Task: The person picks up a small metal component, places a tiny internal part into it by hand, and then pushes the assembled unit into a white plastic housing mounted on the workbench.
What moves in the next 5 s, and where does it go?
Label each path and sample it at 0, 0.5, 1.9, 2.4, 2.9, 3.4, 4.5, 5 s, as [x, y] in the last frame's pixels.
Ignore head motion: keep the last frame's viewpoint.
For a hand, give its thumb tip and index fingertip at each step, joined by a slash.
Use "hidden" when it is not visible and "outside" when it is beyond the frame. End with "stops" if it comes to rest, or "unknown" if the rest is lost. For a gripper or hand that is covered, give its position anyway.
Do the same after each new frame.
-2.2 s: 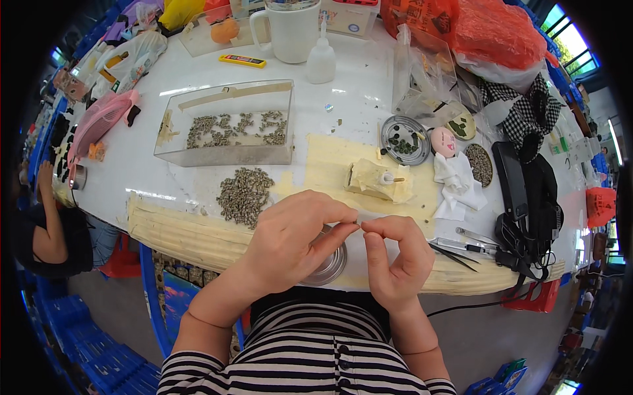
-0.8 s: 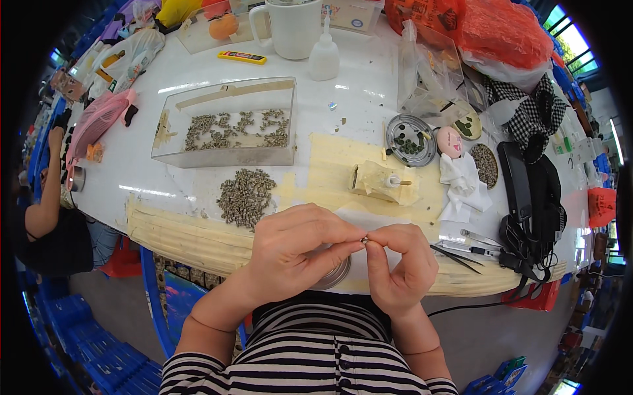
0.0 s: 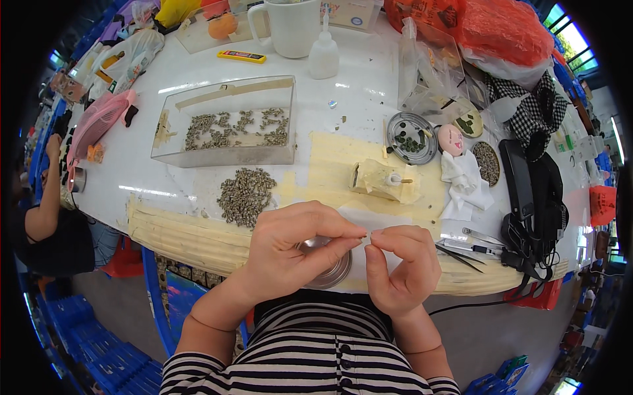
small metal component: [363, 239] [359, 233] [360, 235] [366, 237] [362, 242] [360, 228] [356, 220] [360, 226]
thin needle applicator with yellowish handle: [407, 181] [407, 181] [407, 181] [407, 181] [407, 181] [407, 181] [417, 183] [406, 225]
left hand: [347, 244]/[357, 232] [342, 238]/[351, 223] [357, 245]/[352, 229] [354, 241]/[359, 228] [351, 254]/[352, 241] [346, 232]/[349, 220] [347, 224]/[348, 213] [351, 229]/[352, 219]
right hand: [363, 240]/[374, 235] [359, 242]/[365, 228] [363, 241]/[366, 226] [361, 240]/[372, 223] [362, 243]/[367, 230] [364, 239]/[366, 222] [421, 190]/[429, 184] [412, 225]/[410, 216]

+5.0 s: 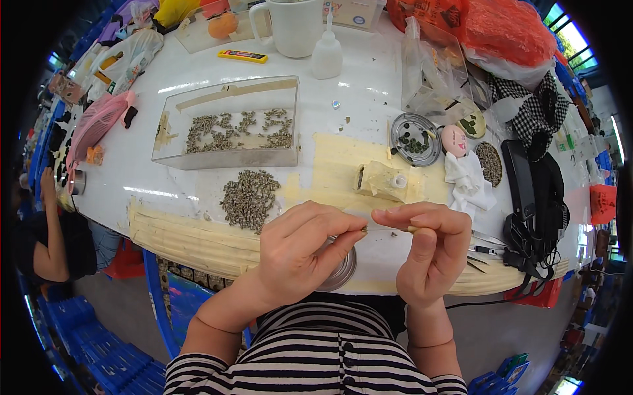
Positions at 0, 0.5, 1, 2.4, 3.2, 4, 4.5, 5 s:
thin needle applicator with yellowish handle: [411, 229] [407, 231] [405, 233] [410, 187] stops
right hand: [417, 228]/[415, 220] [413, 229]/[410, 222] [409, 232]/[407, 223] [370, 242]/[371, 231] [359, 252]/[368, 237] [357, 251]/[364, 242] [360, 248]/[369, 234] [361, 253]/[373, 242]

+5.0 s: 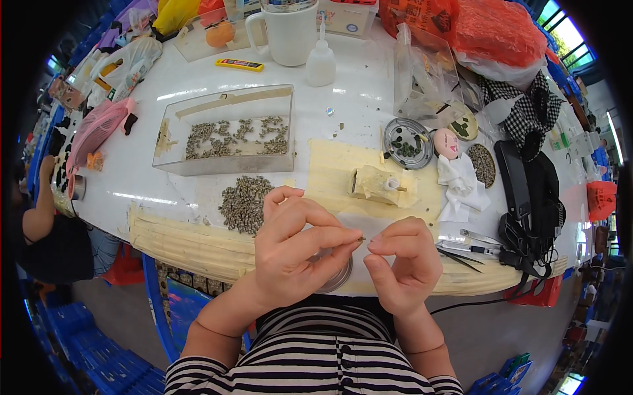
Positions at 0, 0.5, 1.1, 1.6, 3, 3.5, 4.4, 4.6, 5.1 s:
thin needle applicator with yellowish handle: [402, 189] [402, 189] [402, 189] [410, 192] [398, 237] [417, 192] [402, 189] stops
right hand: [356, 255]/[367, 243] [351, 254]/[362, 241] [403, 197]/[412, 182] [409, 197]/[418, 187] [401, 235]/[398, 224] [415, 194]/[423, 184] [362, 245]/[363, 230] [358, 248]/[360, 233] [352, 253]/[359, 238]

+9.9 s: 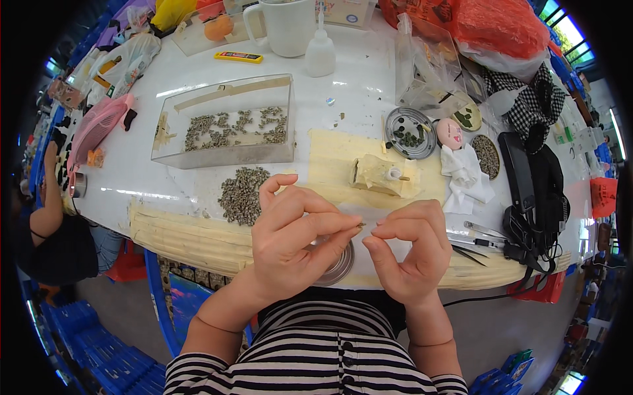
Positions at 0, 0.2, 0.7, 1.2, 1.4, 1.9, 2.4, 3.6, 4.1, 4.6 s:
thin needle applicator with yellowish handle: [405, 178] [405, 178] [405, 175] [410, 224] [405, 224] [403, 224] [434, 184] [407, 173] stops
left hand: [348, 232]/[355, 223] [347, 226]/[350, 217] [345, 226]/[350, 219] [349, 232]/[352, 224] [352, 233]/[355, 225] [349, 234]/[354, 225] [345, 231]/[351, 224] [346, 233]/[354, 224] [353, 247]/[365, 239] [349, 244]/[359, 234]
right hand: [364, 235]/[378, 226] [397, 209]/[407, 198] [410, 183]/[419, 172] [415, 223]/[413, 213] [411, 225]/[407, 215] [408, 224]/[406, 214] [436, 189]/[441, 180] [349, 243]/[358, 226] [353, 248]/[365, 235] [355, 246]/[365, 228]

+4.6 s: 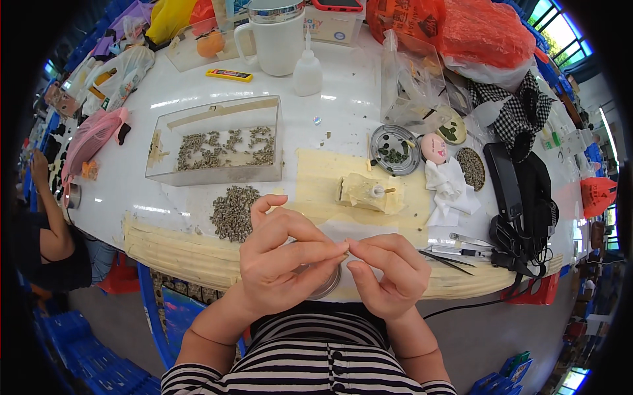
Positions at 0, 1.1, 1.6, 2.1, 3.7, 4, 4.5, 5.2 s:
left hand: [336, 259]/[344, 250] [337, 255]/[345, 250] [340, 266]/[350, 259] [337, 255]/[346, 252] [333, 254]/[341, 245] [338, 263]/[352, 254] [337, 253]/[343, 249] [345, 273]/[358, 266]
right hand: [341, 261]/[350, 244] [340, 259]/[353, 252] [344, 259]/[352, 251] [340, 263]/[353, 254] [343, 261]/[351, 246] [340, 265]/[351, 247] [339, 263]/[351, 251] [356, 257]/[348, 255]

